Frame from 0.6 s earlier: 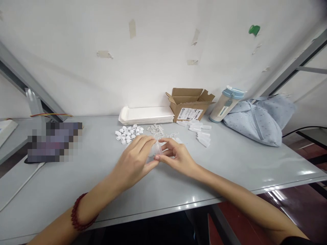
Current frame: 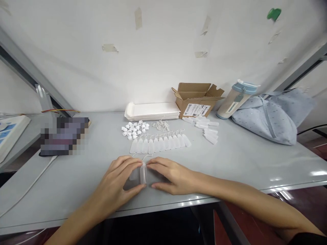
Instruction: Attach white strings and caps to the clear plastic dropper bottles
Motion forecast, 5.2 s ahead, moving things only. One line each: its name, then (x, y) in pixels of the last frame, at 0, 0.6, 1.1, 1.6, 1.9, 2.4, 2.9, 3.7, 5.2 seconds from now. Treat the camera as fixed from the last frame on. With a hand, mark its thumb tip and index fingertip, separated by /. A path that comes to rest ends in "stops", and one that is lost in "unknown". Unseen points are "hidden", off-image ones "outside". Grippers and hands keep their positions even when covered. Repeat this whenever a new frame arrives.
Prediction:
clear plastic dropper bottle: (143, 174) (139, 169) stops
clear plastic dropper bottle: hidden hidden hidden hidden hidden hidden (186, 123) (164, 136) (167, 142)
white string cap tether: hidden hidden hidden hidden hidden hidden (142, 124) (158, 126) (161, 133)
left hand: (143, 181)/(145, 164) (137, 179)/(137, 159) (134, 179)/(135, 161) (144, 151)/(144, 146) (151, 128)/(155, 128) (149, 128)/(157, 127) (141, 126)/(145, 120) (156, 131)/(156, 130) (165, 138)/(168, 137)
right hand: (153, 190)/(144, 170) (153, 191)/(143, 176) (152, 194)/(141, 182) (158, 168)/(152, 163) (180, 130)/(175, 127) (190, 126)/(184, 122) (192, 126)/(184, 124) (172, 140)/(167, 142) (167, 149)/(164, 136)

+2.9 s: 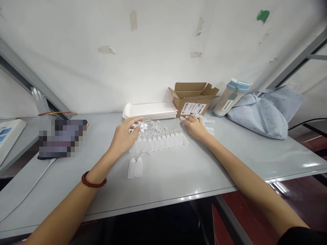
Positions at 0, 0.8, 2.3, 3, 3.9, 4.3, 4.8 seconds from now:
clear plastic dropper bottle: (184, 121) (163, 135) (165, 140) (166, 139) (162, 147) (149, 168) (146, 168)
white string cap tether: (140, 124) (156, 125) (159, 131) (161, 132) (164, 137) (152, 155) (149, 153)
left hand: (139, 126)/(144, 120) (154, 130)/(154, 129) (164, 136)/(166, 135) (164, 139)/(163, 134) (163, 152)/(167, 140) (146, 175)/(153, 159) (142, 174)/(149, 160)
right hand: (189, 124)/(182, 122) (170, 138)/(165, 141) (166, 147)/(162, 135) (165, 146)/(166, 137) (167, 144)/(167, 143) (156, 173)/(153, 166) (154, 179)/(151, 170)

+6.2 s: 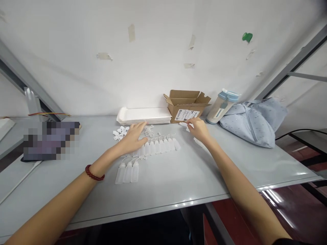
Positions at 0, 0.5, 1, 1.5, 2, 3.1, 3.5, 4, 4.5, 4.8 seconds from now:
clear plastic dropper bottle: hidden (190, 129) (189, 129) (185, 128) (173, 130) (159, 140) stops
white string cap tether: hidden hidden (143, 132) (144, 128) (150, 125) (155, 132) (154, 134) (154, 134) (153, 130) (155, 127)
left hand: (147, 138)/(149, 123) (145, 139)/(150, 130) (145, 137)/(146, 121) (144, 136)/(146, 116) (146, 136)/(149, 119) (151, 143)/(159, 126) (151, 143)/(159, 133) (151, 145)/(161, 136) (156, 147)/(161, 132) (158, 150)/(161, 131)
right hand: (190, 125)/(186, 125) (190, 131)/(188, 128) (196, 132)/(189, 129) (187, 130)/(183, 126) (174, 134)/(170, 130) (162, 146)/(160, 136) (162, 145)/(159, 136) (162, 144)/(159, 134) (163, 141)/(160, 136) (163, 141)/(161, 133)

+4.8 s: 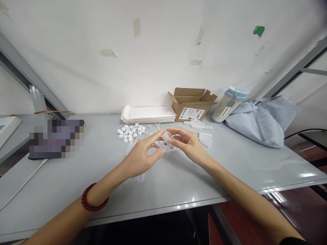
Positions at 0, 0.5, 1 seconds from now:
left hand: (164, 149)/(167, 129) (167, 156)/(168, 130) (166, 154)/(167, 132)

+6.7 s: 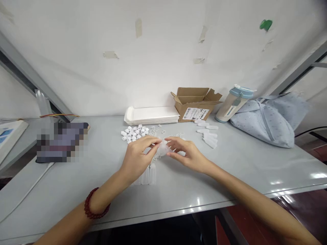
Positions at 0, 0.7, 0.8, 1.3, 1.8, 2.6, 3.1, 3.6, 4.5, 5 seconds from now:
clear plastic dropper bottle: (164, 146) (167, 148) (167, 146) (169, 150) (171, 150) (169, 155) (165, 173) (159, 173) stops
white string cap tether: (159, 142) (163, 141) (164, 141) (163, 144) (161, 144) (166, 143) (166, 162) (161, 161) stops
left hand: (158, 144)/(163, 143) (162, 149)/(168, 144) (163, 149)/(167, 144) (166, 148)/(165, 149) (167, 148)/(167, 149) (166, 157)/(172, 146) (164, 178)/(170, 165) (159, 180)/(162, 171) (160, 188)/(159, 165) (160, 138)/(157, 142)
right hand: (168, 154)/(163, 141) (169, 149)/(165, 140) (169, 150)/(166, 140) (167, 154)/(166, 145) (167, 157)/(167, 148) (167, 151)/(163, 145) (166, 169)/(168, 175) (164, 178)/(163, 176) (162, 189)/(162, 177) (190, 132)/(190, 134)

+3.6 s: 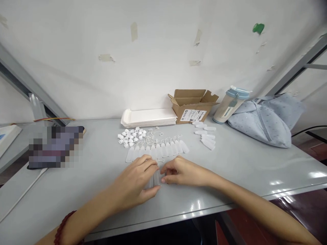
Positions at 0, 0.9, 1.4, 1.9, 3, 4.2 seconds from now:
clear plastic dropper bottle: hidden hidden hidden (197, 125) (164, 149) (170, 145)
white string cap tether: hidden hidden hidden (149, 129) (158, 139) (165, 130)
left hand: (156, 184)/(160, 175) (158, 194)/(157, 169) (158, 141)/(155, 145) (152, 126)/(150, 130) (158, 145)/(161, 145) (162, 153)/(171, 144)
right hand: (162, 182)/(161, 180) (160, 194)/(160, 181) (188, 134)/(188, 136) (203, 132)/(197, 131) (167, 155)/(163, 143) (171, 147)/(168, 140)

